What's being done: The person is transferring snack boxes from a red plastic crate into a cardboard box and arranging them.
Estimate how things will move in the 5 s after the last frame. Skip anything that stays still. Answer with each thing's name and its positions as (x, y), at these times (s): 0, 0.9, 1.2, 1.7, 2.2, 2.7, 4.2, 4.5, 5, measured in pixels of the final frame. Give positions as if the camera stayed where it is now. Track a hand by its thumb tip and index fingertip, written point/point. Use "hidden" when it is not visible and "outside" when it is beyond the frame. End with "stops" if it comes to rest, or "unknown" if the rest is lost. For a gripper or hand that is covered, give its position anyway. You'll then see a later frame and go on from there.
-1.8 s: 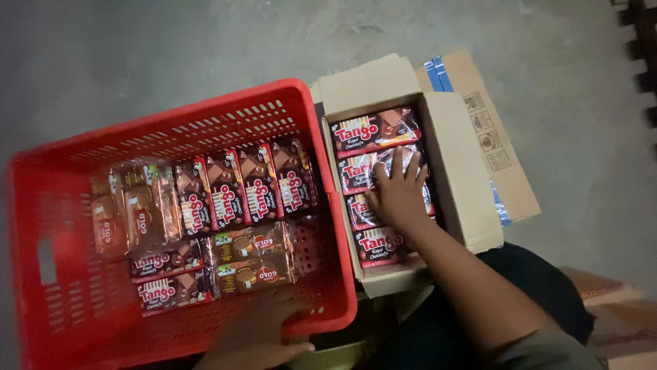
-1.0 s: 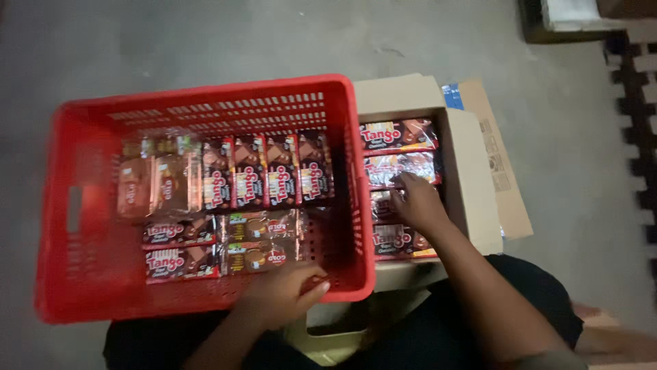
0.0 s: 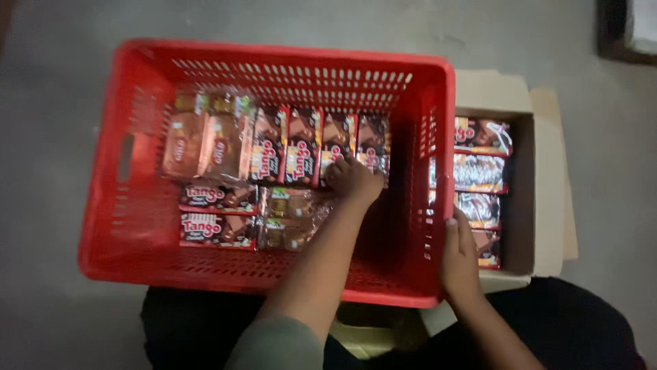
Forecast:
Tango chocolate wafer pack: (373, 145) (374, 148) (375, 141) (351, 137) (420, 242) (468, 318) (465, 214) stops
left hand: (380, 176)/(347, 157) (393, 190)/(353, 154) (403, 178)/(358, 138) (338, 172)/(321, 148) (381, 306)/(394, 246) (427, 362)/(461, 314) (437, 273)/(427, 277) (435, 278)/(429, 281) (433, 277)/(426, 281)
right hand: (454, 221)/(450, 205) (453, 223)/(445, 211) (451, 219)/(436, 211) (455, 221)/(439, 208) (494, 233)/(506, 206) (498, 354)/(482, 291) (479, 238)/(482, 208) (466, 241)/(481, 203) (446, 228)/(478, 197)

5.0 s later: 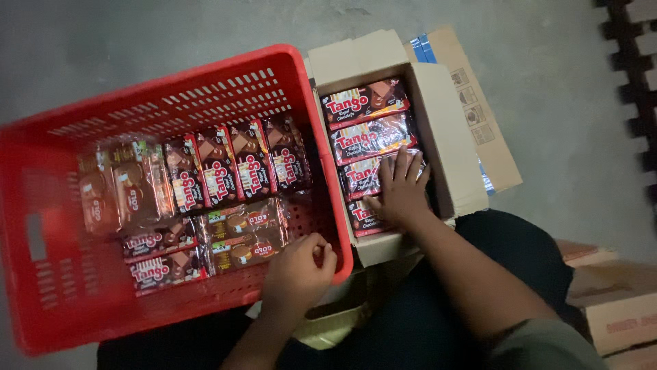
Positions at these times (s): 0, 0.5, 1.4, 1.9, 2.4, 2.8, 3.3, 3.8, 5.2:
Tango chocolate wafer pack: (250, 158) (250, 158) (250, 158) (258, 157) (260, 158) (264, 208) (296, 237) (366, 274) (390, 212)
left hand: (328, 252)/(325, 257) (303, 252)/(308, 246) (277, 186)/(252, 162) (277, 193)/(266, 177) (292, 198)/(255, 160) (265, 250)/(257, 216) (282, 301)/(274, 260) (336, 326)/(351, 281) (324, 249)/(328, 237)
right hand: (364, 197)/(386, 158) (349, 195)/(355, 182) (350, 214)/(352, 195) (347, 212)/(341, 200) (348, 213)/(340, 198) (348, 210)/(344, 197) (354, 232)/(357, 178) (390, 303)/(359, 252) (400, 230)/(402, 209)

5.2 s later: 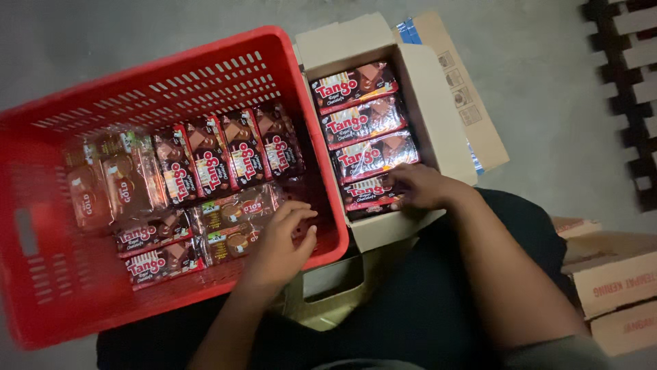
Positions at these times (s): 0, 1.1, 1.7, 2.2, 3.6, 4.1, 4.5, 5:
Tango chocolate wafer pack: (208, 155) (208, 155) (208, 155) (208, 155) (207, 148) (210, 154) (226, 218) (277, 232)
left hand: (313, 227)/(316, 216) (313, 225)/(318, 215) (311, 231)/(315, 219) (284, 241)/(285, 228) (239, 174)/(204, 158) (238, 184)/(216, 168) (222, 268)/(217, 223) (247, 284)/(257, 240)
right hand: (388, 209)/(389, 189) (387, 198)/(388, 174) (394, 186)/(388, 177) (354, 185)/(350, 171) (304, 203)/(306, 182) (297, 204)/(303, 181) (303, 202)/(307, 171) (320, 264)/(294, 204)

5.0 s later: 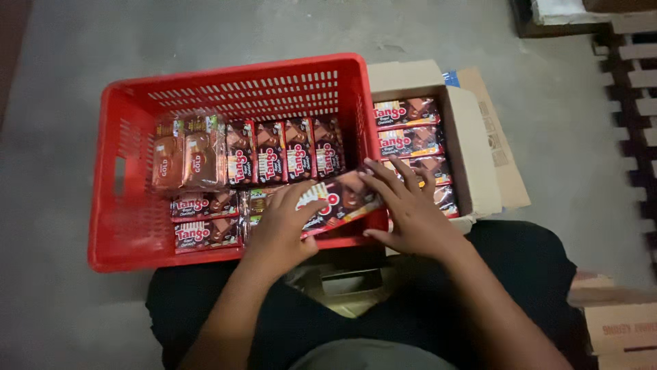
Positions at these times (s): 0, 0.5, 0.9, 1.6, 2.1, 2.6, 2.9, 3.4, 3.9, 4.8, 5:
Tango chocolate wafer pack: (339, 202) (396, 230) (436, 185) (406, 110) (408, 108) (406, 108) (402, 107) (411, 110) stops
left hand: (305, 240)/(322, 205) (365, 260)/(388, 222) (348, 241)/(344, 228) (338, 228)/(331, 232) (307, 280)/(291, 287) (337, 250)/(320, 255) (339, 226)/(326, 229) (324, 212)/(315, 226) (271, 163)/(253, 157) (274, 177)/(236, 157) (260, 173)/(228, 152)
right hand: (368, 237)/(361, 178) (428, 259)/(410, 203) (461, 213)/(455, 168) (419, 134)/(418, 105) (399, 130)/(397, 105) (393, 134)/(394, 104) (396, 133)/(394, 107) (370, 142)/(360, 130) (364, 141)/(362, 140) (363, 138)/(361, 131) (363, 137)/(361, 133)

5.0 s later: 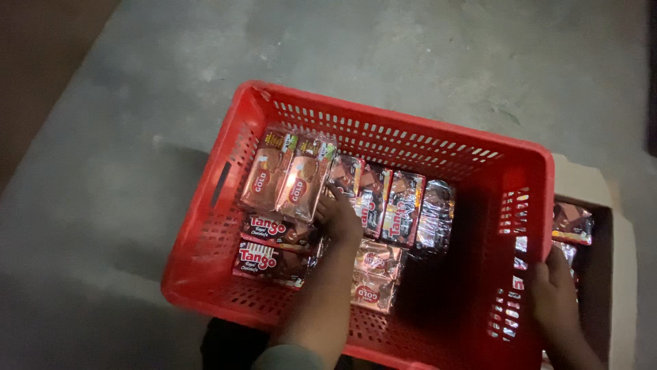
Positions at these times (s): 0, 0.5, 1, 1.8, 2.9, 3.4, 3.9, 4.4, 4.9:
Tango chocolate wafer pack: (344, 185) (394, 204) (377, 205) (531, 352) (645, 318) (570, 273) (557, 265) (569, 265) (571, 268)
left hand: (352, 218)/(328, 183) (401, 242)/(377, 195) (377, 243)/(360, 205) outside/(489, 344) (474, 364)/(485, 351) (471, 346)/(469, 349) (462, 341)/(455, 354) stops
right hand: (541, 264)/(528, 249) (539, 264)/(527, 249) (543, 268)/(531, 248) outside/(608, 331) outside (573, 309)/(583, 276) (569, 297)/(568, 259) (540, 283)/(549, 253) (537, 312)/(575, 291)

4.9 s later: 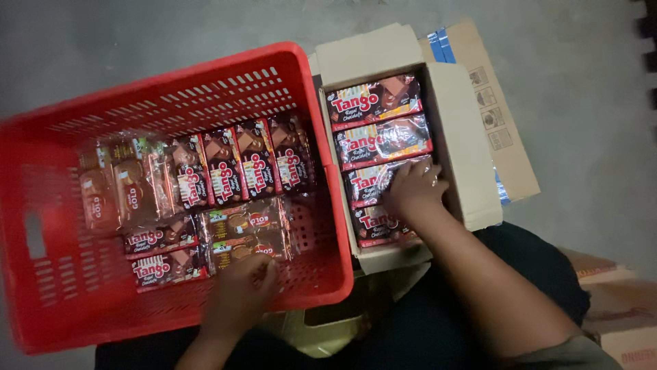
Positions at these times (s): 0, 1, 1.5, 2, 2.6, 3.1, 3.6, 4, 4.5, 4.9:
Tango chocolate wafer pack: (169, 268) (169, 268) (169, 268) (169, 268) (169, 268) (169, 268) (168, 265) (178, 263) (176, 263) (237, 243)
left hand: (274, 264)/(274, 277) (269, 264)/(259, 286) (247, 282)/(251, 288) (140, 272)/(138, 246) (139, 258)/(144, 260) (129, 262)/(138, 263) (129, 264)/(137, 263) (127, 267)/(134, 265) (150, 256)/(152, 250) (154, 256)/(157, 251)
right hand: (377, 197)/(409, 160) (389, 186)/(400, 172) (351, 191)/(355, 177) (427, 170)/(427, 166) (252, 215)/(245, 209) (162, 266)/(178, 258) (168, 249)/(188, 245) (187, 249)/(200, 243) (180, 262)/(196, 258) (245, 244)/(256, 229)

